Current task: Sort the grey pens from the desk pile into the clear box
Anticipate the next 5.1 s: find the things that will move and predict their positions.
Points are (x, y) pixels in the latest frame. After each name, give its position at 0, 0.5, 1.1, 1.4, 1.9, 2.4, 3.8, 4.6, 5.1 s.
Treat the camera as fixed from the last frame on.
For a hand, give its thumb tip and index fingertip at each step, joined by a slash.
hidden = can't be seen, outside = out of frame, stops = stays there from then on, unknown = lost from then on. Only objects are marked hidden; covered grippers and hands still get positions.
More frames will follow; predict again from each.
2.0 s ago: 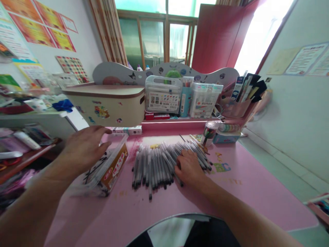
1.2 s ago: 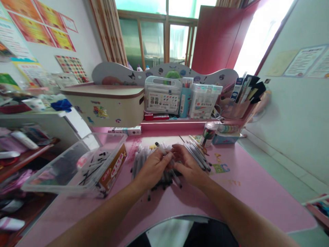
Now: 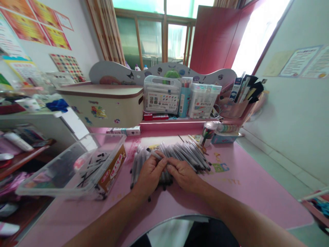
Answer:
grey pen: (156, 155) (158, 179) (165, 155) (161, 155) (161, 155) (161, 156) (156, 155) (156, 161) (167, 182)
left hand: (167, 157)/(165, 161) (170, 164)/(163, 178) (169, 162)/(169, 153) (161, 151)/(164, 153) (160, 151)/(163, 153) (161, 152)/(163, 154) (151, 147)/(156, 152) (161, 153)/(161, 158) (172, 174)/(174, 165)
right hand: (167, 167)/(161, 166) (172, 157)/(179, 166) (180, 147)/(183, 158) (175, 154)/(179, 159) (174, 155)/(177, 160) (175, 154)/(178, 164) (172, 160)/(176, 165) (171, 161)/(173, 168) (177, 164)/(172, 161)

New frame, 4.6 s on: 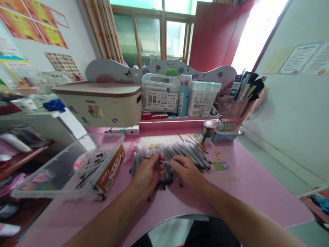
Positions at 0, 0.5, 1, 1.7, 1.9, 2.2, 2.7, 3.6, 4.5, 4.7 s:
grey pen: (156, 161) (167, 182) (166, 181) (112, 132) (79, 122) (95, 135) hidden hidden hidden hidden
left hand: (160, 152)/(160, 158) (172, 173)/(173, 165) (168, 170)/(168, 163) (127, 144)/(125, 135) (98, 134)/(100, 125) (96, 141)/(101, 139) (138, 153)/(147, 145) (170, 159)/(169, 162) (167, 157)/(164, 162) (163, 152)/(162, 166)
right hand: (170, 160)/(172, 167) (177, 163)/(171, 161) (170, 168)/(163, 163) (174, 161)/(173, 162) (171, 169)/(173, 169) (171, 170)/(173, 170) (174, 164)/(174, 167) (168, 166)/(166, 169) (166, 168)/(163, 171) (172, 156)/(169, 158)

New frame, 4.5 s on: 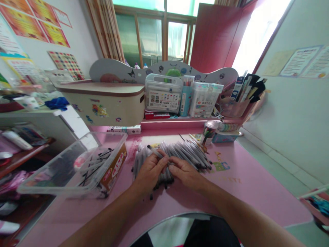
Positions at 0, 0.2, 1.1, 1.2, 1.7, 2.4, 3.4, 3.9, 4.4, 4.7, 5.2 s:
grey pen: (157, 154) (161, 159) (163, 156) (163, 155) (163, 156) (163, 155) (162, 155) (157, 152) (153, 154) (157, 165) (169, 185)
left hand: (169, 156)/(166, 161) (166, 152)/(164, 165) (168, 157)/(169, 152) (165, 153)/(168, 152) (163, 151)/(167, 155) (162, 151)/(166, 154) (162, 151)/(166, 153) (152, 146)/(156, 149) (163, 154)/(159, 149) (154, 151)/(155, 159) (174, 171)/(175, 167)
right hand: (168, 167)/(165, 170) (175, 156)/(171, 157) (180, 149)/(182, 159) (178, 151)/(181, 160) (176, 152)/(179, 165) (177, 152)/(177, 161) (176, 154)/(177, 159) (180, 155)/(183, 156) (187, 145)/(190, 150) (178, 155)/(176, 156) (171, 167)/(166, 169)

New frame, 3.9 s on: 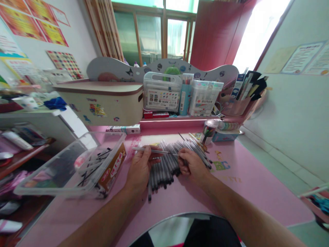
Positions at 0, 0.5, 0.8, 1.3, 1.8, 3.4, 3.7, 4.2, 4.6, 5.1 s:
grey pen: (156, 152) (152, 154) (156, 164) (168, 185) (161, 178) hidden hidden hidden hidden hidden
grey pen: hidden hidden hidden hidden hidden hidden hidden (170, 152) (163, 151) (162, 152)
left hand: (151, 146)/(155, 149) (162, 153)/(159, 149) (154, 151)/(155, 158) (173, 170)/(174, 166) (167, 163)/(169, 158) unknown
right hand: (179, 154)/(182, 156) (186, 144)/(190, 149) (177, 155)/(175, 155) (170, 166)/(165, 168) (186, 150)/(181, 151) (188, 153)/(189, 154) (187, 152)/(187, 153) (179, 156)/(178, 159) (170, 166)/(169, 166) (169, 163)/(169, 169)

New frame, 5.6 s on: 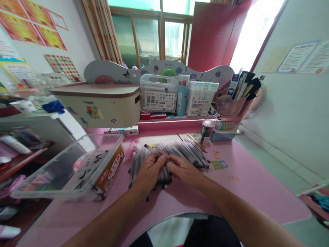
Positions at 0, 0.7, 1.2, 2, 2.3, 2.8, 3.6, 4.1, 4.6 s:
grey pen: (155, 152) (159, 170) (159, 156) (161, 157) (160, 156) (160, 156) (157, 154) (153, 154) (145, 154)
left hand: (167, 154)/(166, 160) (167, 157)/(167, 175) (164, 154)/(169, 154) (163, 152)/(167, 155) (162, 152)/(166, 155) (162, 152)/(166, 155) (158, 149)/(162, 153) (156, 148)/(161, 153) (144, 147)/(147, 145)
right hand: (165, 164)/(163, 166) (175, 151)/(180, 162) (176, 148)/(180, 162) (173, 155)/(176, 158) (172, 156)/(176, 161) (173, 154)/(175, 160) (174, 159)/(177, 157) (168, 164)/(172, 164) (177, 179)/(177, 177)

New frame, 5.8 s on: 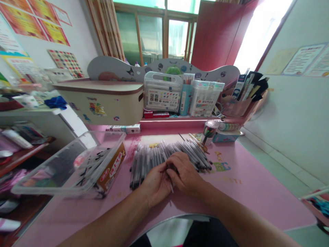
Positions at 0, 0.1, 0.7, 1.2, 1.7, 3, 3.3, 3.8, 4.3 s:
grey pen: (170, 184) (170, 176) (136, 133) hidden hidden hidden hidden hidden hidden
grey pen: hidden hidden hidden hidden hidden (163, 177) (166, 153) (162, 155) (162, 155)
left hand: (171, 163)/(174, 162) (169, 161)/(173, 160) (139, 143)/(142, 140) unknown
right hand: (170, 168)/(166, 168) (173, 165)/(168, 163) (185, 151)/(183, 151) (185, 156)/(187, 157) (186, 153)/(186, 155) (178, 159)/(171, 149) (175, 162)/(169, 161) (170, 163)/(168, 169) (169, 163)/(165, 169)

